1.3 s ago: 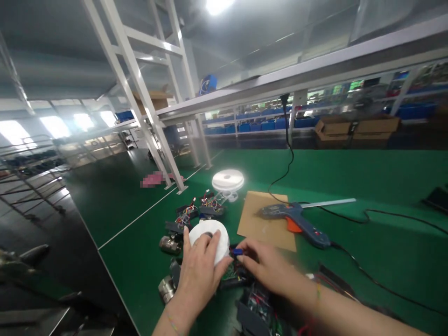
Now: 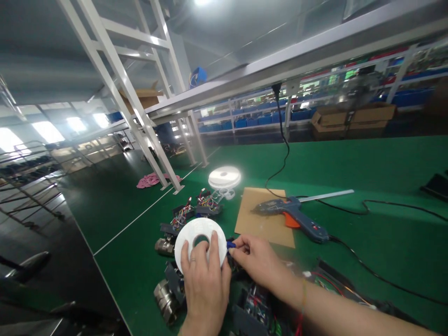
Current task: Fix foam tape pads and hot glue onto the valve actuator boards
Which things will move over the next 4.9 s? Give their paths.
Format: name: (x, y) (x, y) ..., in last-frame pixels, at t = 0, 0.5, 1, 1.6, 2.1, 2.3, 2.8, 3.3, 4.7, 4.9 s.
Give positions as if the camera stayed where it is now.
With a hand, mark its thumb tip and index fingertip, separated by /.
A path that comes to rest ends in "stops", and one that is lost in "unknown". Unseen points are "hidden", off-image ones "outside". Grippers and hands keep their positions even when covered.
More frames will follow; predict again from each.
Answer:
white foam tape roll: (201, 245) (128, 273) (123, 275) stops
valve actuator with circuit board: (173, 287) (194, 278) (192, 277) (194, 277) (194, 278) (195, 279) (195, 279) (198, 270) (220, 284) (222, 278)
left hand: (221, 256)/(217, 233) (135, 266)/(131, 263) unknown
right hand: (234, 249)/(231, 253) (231, 249)/(227, 249) (234, 269)/(228, 269) (230, 276)/(224, 280) (232, 276)/(228, 285) (238, 281)/(234, 279) (239, 285)/(240, 286) (240, 258)/(241, 264) (247, 275)/(247, 276) (249, 273)/(249, 276)

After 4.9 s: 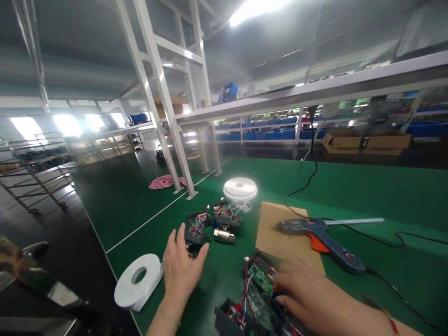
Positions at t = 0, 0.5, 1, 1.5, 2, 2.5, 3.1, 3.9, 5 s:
valve actuator with circuit board: (251, 301) (253, 292) (237, 311) stops
valve actuator with circuit board: (197, 231) (187, 234) (172, 263) (195, 272) (202, 270) (196, 269) (187, 270) (194, 273) (193, 274)
left hand: (203, 245)/(182, 227) (194, 236)/(170, 224) (152, 280)/(138, 233) (185, 281)/(167, 248) (197, 278)/(182, 247) (203, 291)/(209, 285) (215, 276)/(216, 267) (160, 250)/(149, 256) (145, 284)/(146, 269)
right hand: (281, 299)/(280, 303) (278, 287)/(276, 297) (214, 235)/(210, 231) (223, 247)/(214, 235) (224, 254)/(218, 236) (233, 282)/(238, 287) (221, 265)/(218, 267) (218, 262)/(223, 269) (221, 254)/(221, 252)

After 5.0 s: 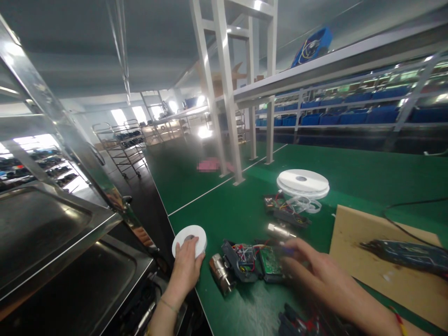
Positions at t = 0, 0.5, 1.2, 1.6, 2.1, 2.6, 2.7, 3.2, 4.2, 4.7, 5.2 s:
white foam tape roll: (190, 242) (189, 242) (255, 239) (257, 239) (259, 240) (206, 215) (191, 225) (197, 233) stops
valve actuator with circuit board: (245, 262) (246, 262) (225, 265) (227, 263) (230, 267) (254, 267) (251, 268) (262, 262) (246, 257) stops
left hand: (198, 253)/(198, 240) (195, 254)/(198, 241) (264, 255)/(265, 236) (265, 254)/(266, 236) (271, 259)/(274, 235) (221, 224)/(208, 206) (205, 225)/(197, 215) (251, 266)/(253, 248) (280, 278)/(273, 280) (281, 274)/(272, 278) (278, 272)/(272, 277)
right hand: (285, 255)/(281, 252) (286, 256)/(281, 256) (288, 261)/(286, 262) (287, 261)/(284, 262) (289, 259)/(287, 264) (290, 255)/(293, 265) (290, 255)/(289, 261) (282, 269)/(273, 267) (283, 279)/(281, 282) (286, 279)/(278, 278) (288, 278)/(287, 283)

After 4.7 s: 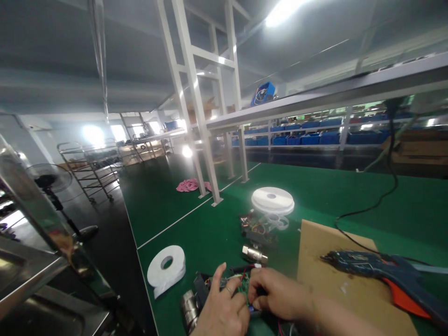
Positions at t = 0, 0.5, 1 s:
right hand: (261, 308)/(253, 308) (263, 306)/(262, 313) (267, 305)/(261, 312)

